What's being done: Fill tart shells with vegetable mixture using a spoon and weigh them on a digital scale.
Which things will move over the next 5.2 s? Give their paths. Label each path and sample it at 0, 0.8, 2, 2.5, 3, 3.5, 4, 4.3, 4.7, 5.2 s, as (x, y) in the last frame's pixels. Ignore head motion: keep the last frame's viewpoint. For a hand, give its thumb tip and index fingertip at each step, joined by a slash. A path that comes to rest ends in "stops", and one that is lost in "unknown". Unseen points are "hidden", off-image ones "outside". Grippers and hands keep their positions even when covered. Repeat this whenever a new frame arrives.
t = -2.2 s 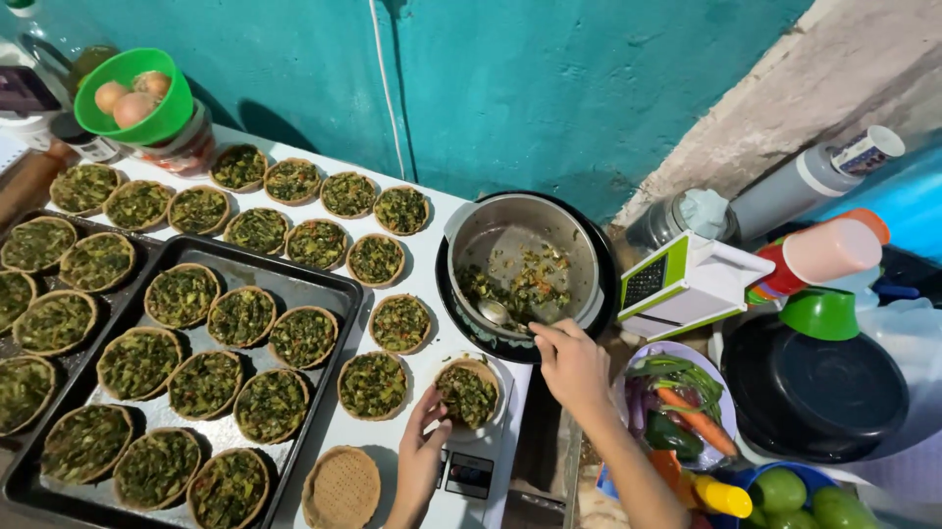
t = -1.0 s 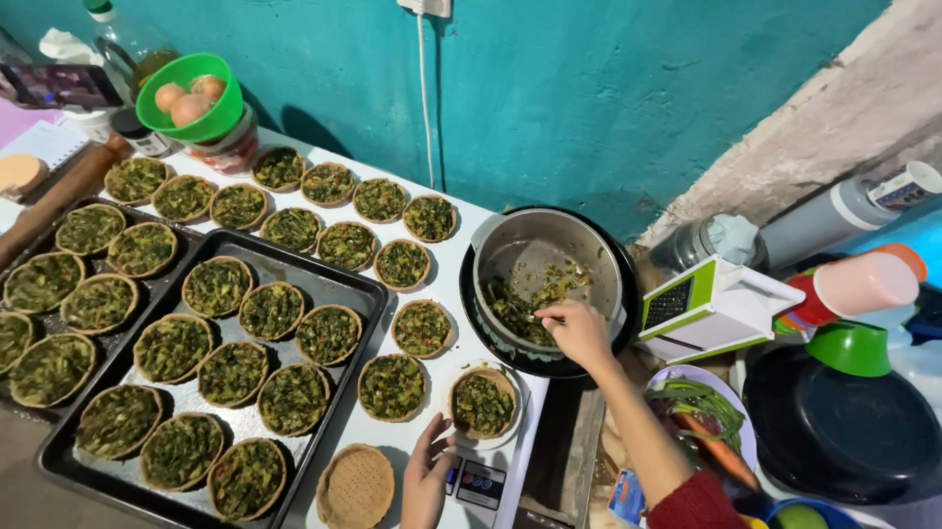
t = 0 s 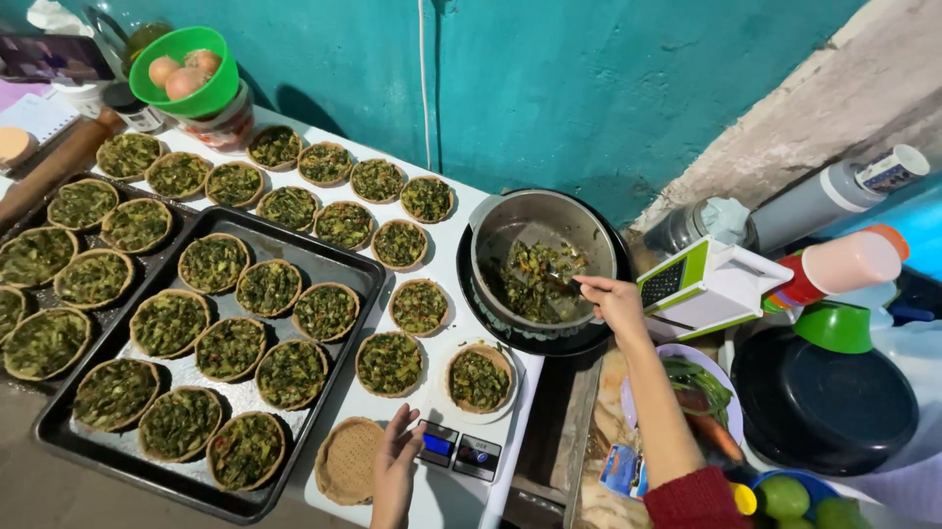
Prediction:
metal spoon with black handle: (565, 279) (522, 370) (491, 397) (492, 411) (501, 404) (489, 392) (515, 392) (515, 394) (502, 407) (559, 346)
left hand: (416, 439)/(406, 408) (386, 446)/(376, 422) (403, 454)/(392, 428) (405, 458)/(398, 431) (402, 458)/(396, 432) (404, 459)/(397, 433) (405, 461)/(398, 433) (403, 463)/(397, 435) (392, 470)/(383, 443) (351, 485)/(341, 460)
right hand: (583, 290)/(578, 277) (547, 383)/(541, 369) (519, 446)/(509, 416) (517, 455)/(504, 426) (514, 428)/(507, 409) (523, 426)/(507, 405) (535, 424)/(527, 403) (538, 421)/(531, 400) (522, 432)/(514, 413) (585, 384)/(584, 367)

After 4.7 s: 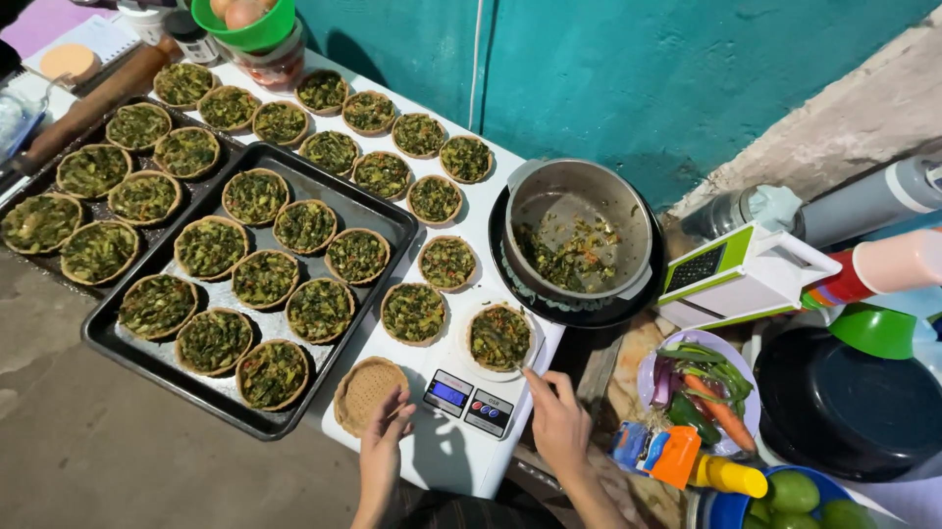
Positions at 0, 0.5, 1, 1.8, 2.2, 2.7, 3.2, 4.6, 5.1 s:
metal spoon with black handle: (518, 366) (582, 313) (661, 278) (628, 274) (616, 273) stops
vegetable-filled tart: (499, 338) (499, 338) (499, 338) (499, 338) (498, 331) (496, 331) (494, 332) (376, 369) (376, 369)
stack of empty tart shells: (368, 395) (367, 394) (362, 395) (371, 387) (391, 407) (400, 414) (429, 377) (340, 427) (464, 366)
left hand: (404, 413)/(398, 387) (364, 420)/(357, 397) (318, 422)/(310, 399) (345, 405)/(328, 399) (369, 421)/(349, 420) (369, 419)/(360, 415) (403, 376)/(414, 365) (319, 447)/(327, 420) (431, 385)/(428, 368)
right hand: (536, 390)/(530, 371) (605, 351)/(606, 334) (686, 299)/(692, 287) (605, 273)/(606, 274) (537, 314)/(529, 321) (530, 312)/(523, 321) (530, 314)/(520, 321) (442, 369)/(433, 356) (494, 355)/(494, 334)

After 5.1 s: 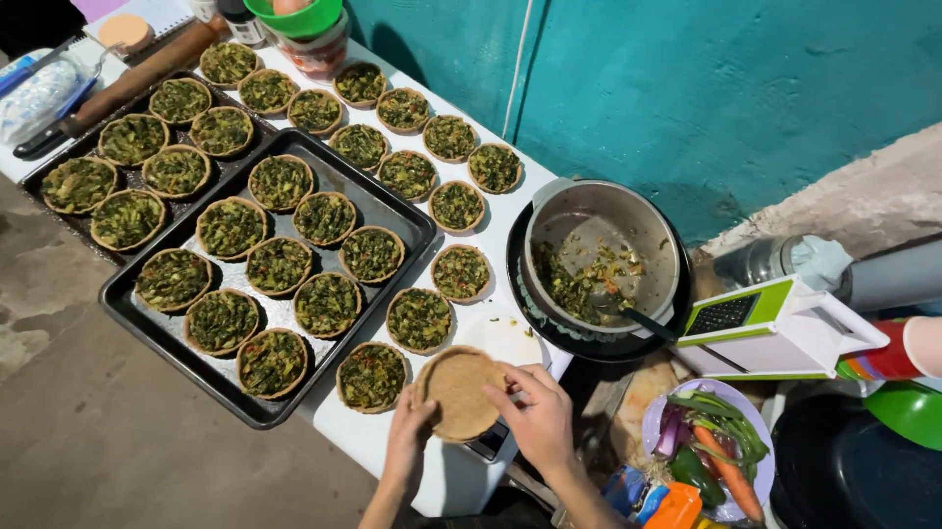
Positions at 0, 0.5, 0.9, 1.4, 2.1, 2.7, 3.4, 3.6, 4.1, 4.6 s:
metal spoon with black handle: (636, 316) (636, 316) (636, 316) (636, 316) (636, 316) (631, 298) (599, 284) (596, 290) (599, 283) (634, 270)
stack of empty tart shells: (459, 394) (454, 404) (421, 477) (435, 471) (443, 474) (480, 455) stops
single tart shell: hidden (516, 366) (507, 351) (505, 346) (505, 346) (505, 346) (505, 346) (505, 346) (516, 349) (506, 354)
left hand: (425, 403)/(425, 383) (428, 410)/(428, 394) (396, 467)/(403, 453) (407, 468)/(396, 449) (414, 471)/(405, 451) (444, 398)/(423, 368) (563, 338)/(547, 290) (564, 342)/(549, 291) (510, 341)/(506, 306) (479, 341)/(466, 333)
right hand: (492, 387)/(496, 363) (541, 357)/(542, 349) (535, 347)/(544, 339) (537, 399)/(542, 382) (491, 430)/(547, 374) (637, 301)/(643, 296) (616, 289)/(605, 283) (610, 293)/(601, 288) (611, 287)/(602, 282) (643, 272)/(639, 263)

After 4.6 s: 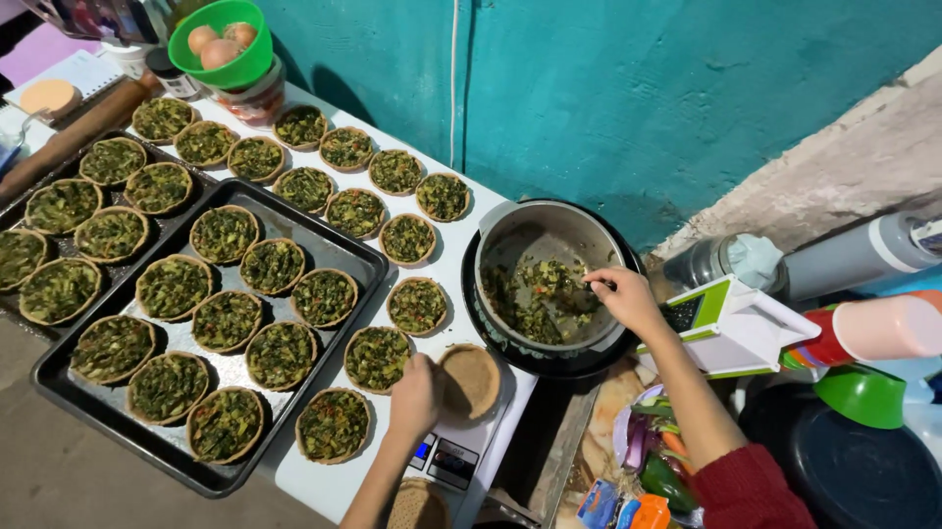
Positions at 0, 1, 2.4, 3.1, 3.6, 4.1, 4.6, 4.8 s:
metal spoon with black handle: (583, 285) (576, 274) (548, 294) (556, 284) (554, 261) (556, 269) (560, 292) (561, 285)
single tart shell: (468, 382) (541, 263) (470, 272) (457, 276) (511, 268) (522, 269) stops
left hand: (438, 373)/(423, 367) (519, 268)/(527, 257) (439, 284)/(446, 265) (434, 288)/(433, 269) (486, 282)/(488, 262) (496, 282)/(498, 260) stops
right hand: (591, 286)/(586, 278) (599, 299)/(588, 276) (559, 296)/(549, 290) (567, 284)/(557, 280) (582, 279)/(568, 260) (600, 298)/(583, 273) (600, 314)/(582, 292) (597, 304)/(581, 287)

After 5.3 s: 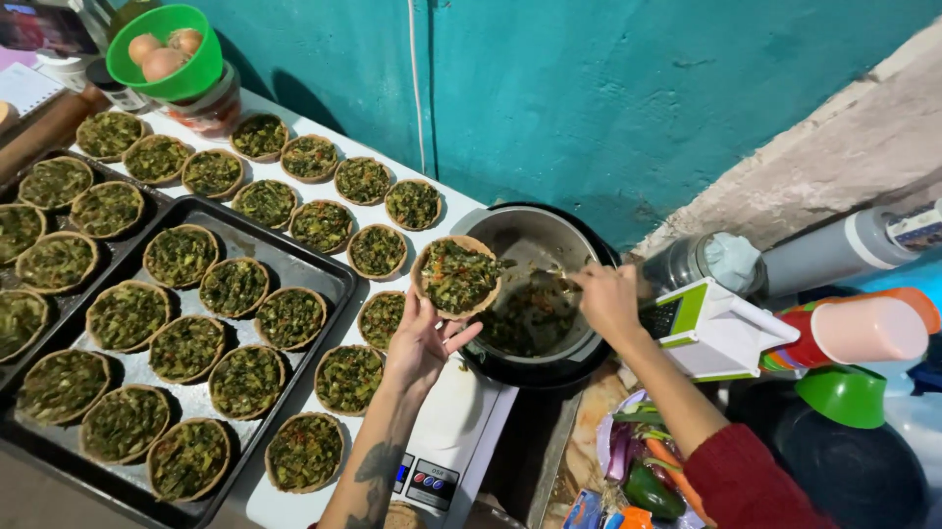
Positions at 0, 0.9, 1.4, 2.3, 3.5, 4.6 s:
metal spoon with black handle: (564, 278) (550, 274) (513, 288) (520, 309) (564, 280) (531, 274)
single tart shell: (456, 276) (437, 294) (485, 288) (489, 282) (492, 287) (496, 290)
left hand: (425, 298)/(425, 270) (411, 314)/(409, 289) (459, 302)/(461, 281) stops
right hand: (590, 290)/(572, 276) (570, 283)/(559, 274) (551, 318)/(531, 294) (556, 332)/(542, 313) (582, 303)/(574, 284) (567, 310)/(545, 284)

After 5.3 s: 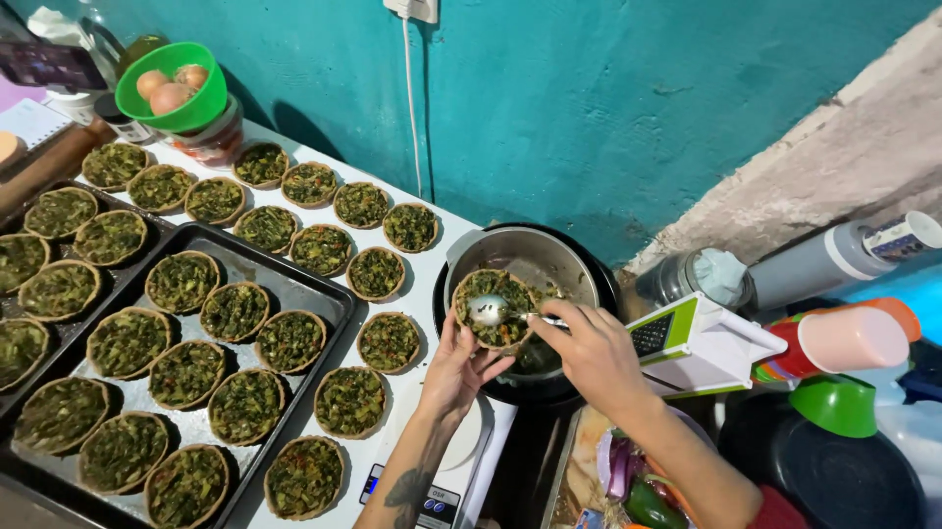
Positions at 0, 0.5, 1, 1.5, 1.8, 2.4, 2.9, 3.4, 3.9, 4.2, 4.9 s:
metal spoon with black handle: (521, 316) (526, 315) (536, 334) (542, 308) (533, 304) (536, 289) (544, 294) (539, 323) (549, 294) (543, 318) (527, 335)
right hand: (565, 344)/(530, 318) (571, 344)/(540, 321) (584, 352)/(557, 337) (585, 327)/(563, 314) (581, 320)/(559, 306) (581, 308)/(558, 292) (575, 315)/(561, 298) (570, 339)/(559, 320) (576, 319)/(564, 300) (580, 334)/(563, 318) (564, 352)/(544, 337)

